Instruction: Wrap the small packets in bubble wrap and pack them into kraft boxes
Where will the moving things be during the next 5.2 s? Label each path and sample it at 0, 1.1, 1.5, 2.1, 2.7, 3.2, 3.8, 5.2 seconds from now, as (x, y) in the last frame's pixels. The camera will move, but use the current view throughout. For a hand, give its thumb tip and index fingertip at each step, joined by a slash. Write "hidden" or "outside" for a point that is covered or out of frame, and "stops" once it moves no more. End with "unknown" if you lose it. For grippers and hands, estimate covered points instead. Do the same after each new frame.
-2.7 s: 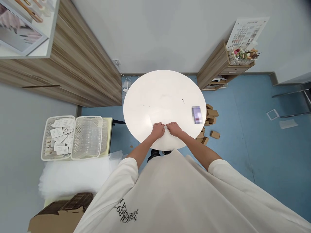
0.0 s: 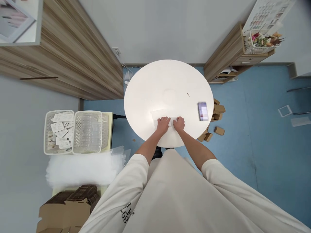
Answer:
left hand: (167, 125)/(171, 118) (163, 124)/(165, 113) (170, 107)/(169, 109) (158, 112)/(159, 108) (158, 126)/(154, 125) (164, 127)/(162, 122) (167, 124)/(165, 121) (166, 128)/(169, 122)
right hand: (175, 120)/(176, 119) (170, 127)/(166, 121) (171, 128)/(167, 121) (171, 129)/(167, 121) (171, 131)/(166, 121) (170, 131)/(166, 121) (173, 132)/(167, 121) (174, 131)/(168, 123)

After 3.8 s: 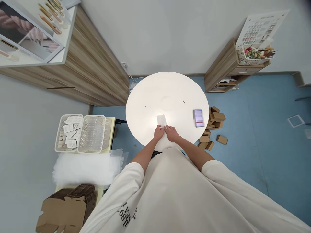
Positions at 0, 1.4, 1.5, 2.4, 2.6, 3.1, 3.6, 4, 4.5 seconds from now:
small white packet in bubble wrap: (162, 122) (162, 123) (162, 123) (162, 124) (161, 125) (162, 124) (161, 128) (159, 131) (160, 133)
left hand: (163, 129)/(162, 126) (161, 133)/(165, 127) (161, 134)/(165, 127) (161, 128)/(162, 127) (159, 128)/(158, 123) (160, 131)/(160, 124) (158, 133)/(159, 127) (156, 137)/(157, 130) (157, 136)/(158, 133)
right hand: (169, 137)/(164, 127) (169, 136)/(164, 128) (169, 136)/(164, 129) (166, 128)/(164, 128) (165, 124)/(163, 124) (165, 124)/(167, 121) (164, 130)/(165, 129) (162, 133)/(163, 133) (163, 135)/(165, 134)

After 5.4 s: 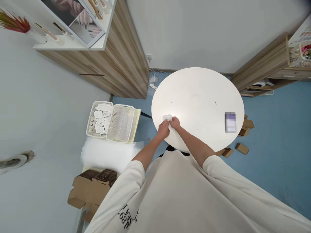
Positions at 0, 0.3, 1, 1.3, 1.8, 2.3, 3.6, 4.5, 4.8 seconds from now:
brown kraft mailer box: (88, 193) (88, 193) (88, 193) (88, 193) (88, 193) (91, 191) (69, 191) (195, 140) (197, 129)
left hand: (168, 129)/(170, 121) (167, 129)/(170, 121) (166, 140)/(167, 133) (158, 159)/(158, 151) (118, 191)/(116, 184) (104, 206)/(101, 201) (87, 226)/(73, 220) (190, 161)/(196, 151) (190, 147)/(196, 138)
right hand: (170, 122)/(171, 120) (174, 123)/(173, 120) (180, 138)/(177, 135) (170, 153)/(167, 150) (129, 176)/(126, 176) (106, 195)/(103, 194) (91, 199)/(77, 197) (206, 154)/(202, 143) (206, 143)/(203, 134)

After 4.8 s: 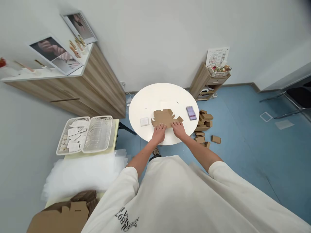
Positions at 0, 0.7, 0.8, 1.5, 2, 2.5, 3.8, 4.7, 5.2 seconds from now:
left hand: (163, 133)/(166, 126) (161, 130)/(163, 125) (162, 129)/(163, 125) (164, 128)/(164, 126) (163, 127)/(164, 126) (162, 127)/(165, 124) (161, 127)/(164, 122) (156, 124)/(157, 122) (162, 124)/(161, 121)
right hand: (175, 128)/(171, 122) (171, 130)/(169, 125) (171, 131)/(169, 125) (172, 126)/(170, 126) (173, 112)/(172, 112) (174, 114)/(172, 113) (168, 125)/(168, 116) stops

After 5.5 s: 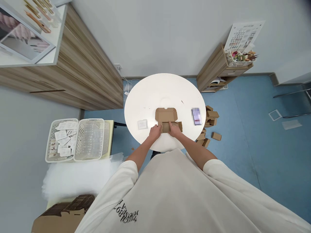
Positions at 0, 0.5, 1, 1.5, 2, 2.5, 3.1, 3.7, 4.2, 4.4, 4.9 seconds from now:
left hand: (159, 130)/(161, 128) (158, 128)/(159, 125) (159, 129)/(159, 130) (162, 134)/(161, 123) (161, 134)/(160, 122) (161, 134)/(160, 122) (161, 134)/(161, 122) (161, 135)/(161, 122) (161, 134)/(160, 122) (161, 134)/(161, 122) (148, 124)/(146, 121)
right hand: (169, 132)/(170, 121) (169, 133)/(170, 120) (169, 133)/(170, 121) (169, 133)/(169, 121) (177, 131)/(176, 122) (177, 130)/(176, 125) (173, 128)/(174, 128) (174, 127)/(175, 128) (170, 130)/(173, 123) stops

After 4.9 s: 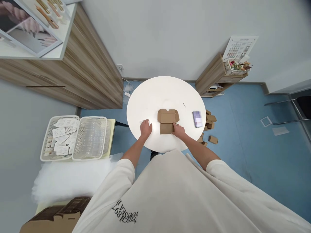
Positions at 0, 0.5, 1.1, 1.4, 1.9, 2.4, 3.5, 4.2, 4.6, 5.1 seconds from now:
small white packet in bubble wrap: (144, 124) (145, 125) (158, 122) (168, 129) (170, 128) (169, 128) (169, 128) hidden hidden hidden
left hand: (151, 124)/(149, 121) (144, 126)/(140, 124) (156, 125)/(155, 125) (166, 129)/(165, 130) (166, 129)/(165, 126) (159, 119)/(157, 118) (155, 111)/(161, 117) (161, 134)/(163, 129) (162, 135)/(162, 127) (163, 126)/(160, 120)
right hand: (172, 133)/(174, 123) (172, 134)/(174, 123) (172, 133)/(174, 123) (173, 133)/(174, 123) (172, 134)/(174, 123) (173, 132)/(175, 123) (184, 114)/(178, 115) (175, 135)/(174, 128) (174, 135)/(174, 127) (176, 126)/(177, 120)

